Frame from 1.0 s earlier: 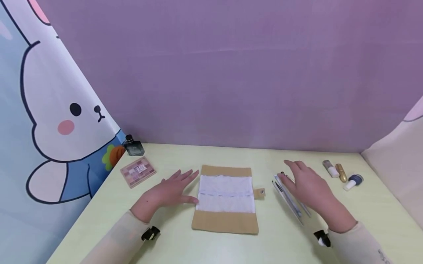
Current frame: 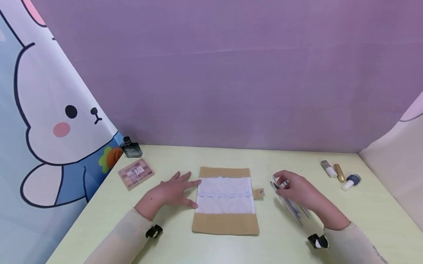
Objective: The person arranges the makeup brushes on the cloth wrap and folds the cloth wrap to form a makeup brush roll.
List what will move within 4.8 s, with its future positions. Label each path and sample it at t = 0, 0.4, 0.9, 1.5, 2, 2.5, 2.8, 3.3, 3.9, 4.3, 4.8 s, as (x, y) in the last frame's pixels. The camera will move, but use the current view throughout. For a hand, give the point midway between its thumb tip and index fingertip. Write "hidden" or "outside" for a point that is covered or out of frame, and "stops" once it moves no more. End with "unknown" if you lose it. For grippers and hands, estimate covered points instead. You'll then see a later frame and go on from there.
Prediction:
slim white makeup brush: (287, 205) (287, 204) (285, 205) (285, 204) (284, 202) (275, 195) (261, 185) (230, 175) (218, 176) (212, 173) (208, 173)
right hand: (273, 184) (275, 188) (275, 190) (273, 193) (273, 190) (266, 177) (255, 170) (230, 160) (218, 160) (214, 158) (211, 159)

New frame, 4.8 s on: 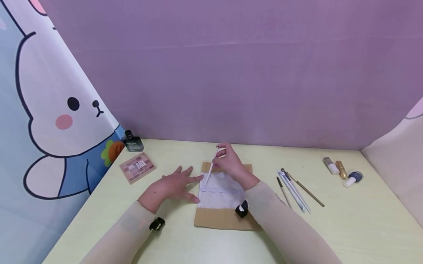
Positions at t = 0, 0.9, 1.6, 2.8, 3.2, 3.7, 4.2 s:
slim white makeup brush: (211, 169) (205, 188) (204, 191) stops
right hand: (213, 155) (205, 176) (205, 177) (270, 167) (278, 179) (279, 183) (278, 186)

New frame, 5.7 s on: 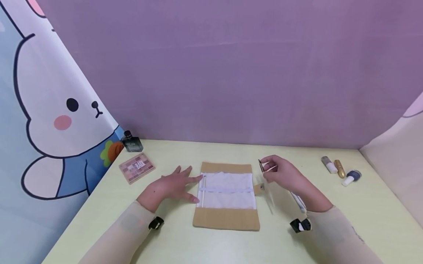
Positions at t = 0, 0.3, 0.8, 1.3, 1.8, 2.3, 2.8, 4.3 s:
beige makeup brush with dark tip: (266, 183) (256, 179) (235, 167) (222, 167) (218, 170) (216, 175) (213, 182) (212, 194)
right hand: (260, 169) (252, 165) (237, 157) (226, 155) (220, 159) (215, 162) (213, 168) (212, 178)

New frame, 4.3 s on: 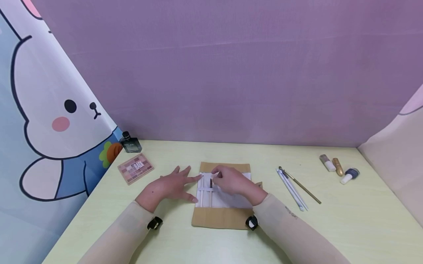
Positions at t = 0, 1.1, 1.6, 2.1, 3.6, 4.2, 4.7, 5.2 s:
pale lavender makeup brush: (290, 190) (290, 190) (290, 190) (291, 190) (285, 190) (274, 182) (263, 177) (245, 167)
right hand: (211, 178) (267, 160) (281, 174) (281, 176) (274, 177) (267, 167) (259, 161) (247, 155)

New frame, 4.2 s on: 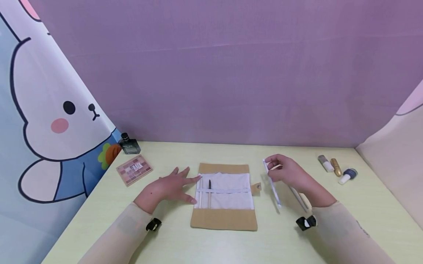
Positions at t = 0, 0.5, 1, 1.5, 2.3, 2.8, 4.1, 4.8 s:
pale lavender makeup brush: (272, 183) (261, 177) (243, 168) (231, 164) (226, 168) (223, 174) (221, 190) (220, 192)
right hand: (265, 168) (258, 162) (245, 155) (235, 151) (229, 157) (225, 161) (219, 179) (218, 179)

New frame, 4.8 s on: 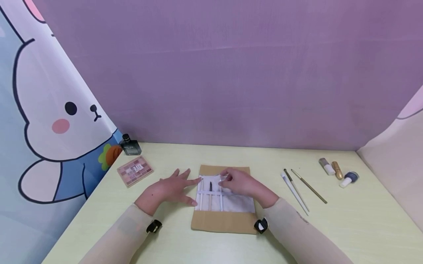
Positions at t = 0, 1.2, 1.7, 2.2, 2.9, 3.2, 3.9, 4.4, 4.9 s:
pale lavender makeup brush: (295, 195) (295, 195) (295, 195) (293, 195) (291, 195) (290, 196) (280, 187) (258, 176) (239, 167)
right hand: (218, 181) (268, 166) (282, 174) (284, 180) (280, 184) (280, 185) (273, 173) (255, 163) (240, 155)

